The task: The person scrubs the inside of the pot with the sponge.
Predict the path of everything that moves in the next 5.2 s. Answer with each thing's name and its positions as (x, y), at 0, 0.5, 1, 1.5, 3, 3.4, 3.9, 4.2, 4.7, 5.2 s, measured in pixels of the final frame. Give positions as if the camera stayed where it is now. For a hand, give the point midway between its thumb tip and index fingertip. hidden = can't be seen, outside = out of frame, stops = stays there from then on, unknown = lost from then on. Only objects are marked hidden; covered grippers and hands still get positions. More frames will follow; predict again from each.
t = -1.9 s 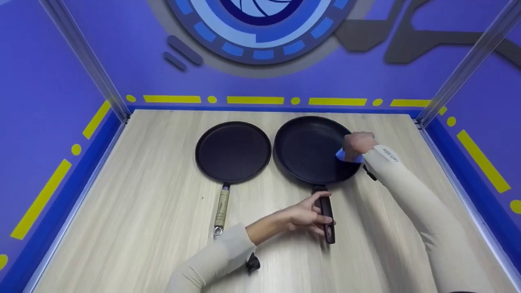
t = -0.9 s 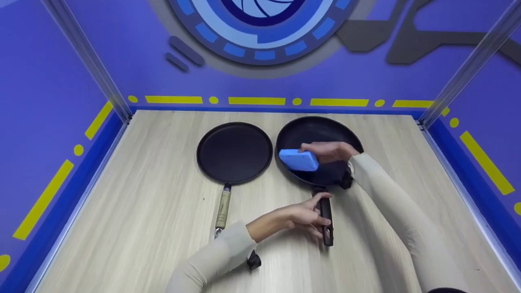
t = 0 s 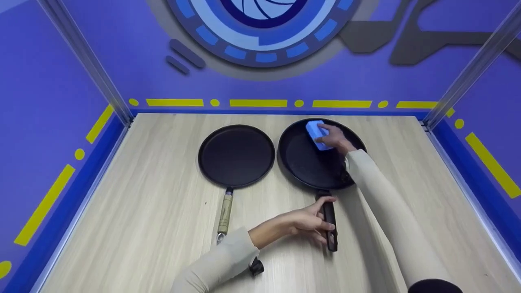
blue sponge: (318, 134) (303, 143) (310, 171) (340, 155) (333, 165) (331, 141) (301, 162) (325, 171) (335, 146) (303, 157)
right hand: (319, 135) (304, 145) (314, 178) (344, 163) (336, 170) (333, 147) (305, 167) (328, 177) (336, 148) (307, 162)

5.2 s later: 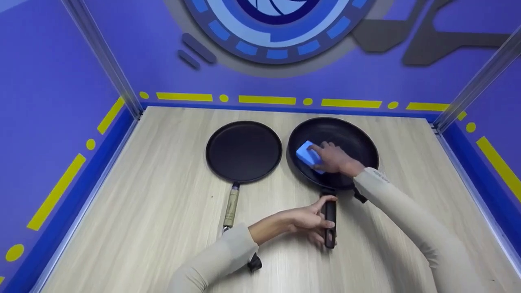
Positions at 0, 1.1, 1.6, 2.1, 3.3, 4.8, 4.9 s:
blue sponge: (310, 155) (336, 139) (307, 156) hidden (342, 149) (338, 167) (329, 169)
right hand: (314, 160) (337, 144) (311, 162) unknown

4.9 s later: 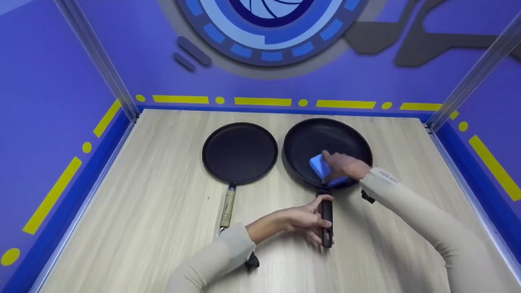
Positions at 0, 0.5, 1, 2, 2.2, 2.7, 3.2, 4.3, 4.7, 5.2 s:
blue sponge: (325, 168) (306, 154) (325, 138) (329, 170) (339, 159) (326, 143) (311, 168) (359, 150) (376, 151) (391, 161)
left hand: (335, 214) (335, 214) (335, 214) (335, 213) (335, 214) (336, 214) (335, 214) (333, 213) (319, 208) (287, 201)
right hand: (325, 173) (309, 161) (327, 144) (334, 174) (342, 164) (330, 149) (315, 174) (362, 155) (380, 155) (397, 164)

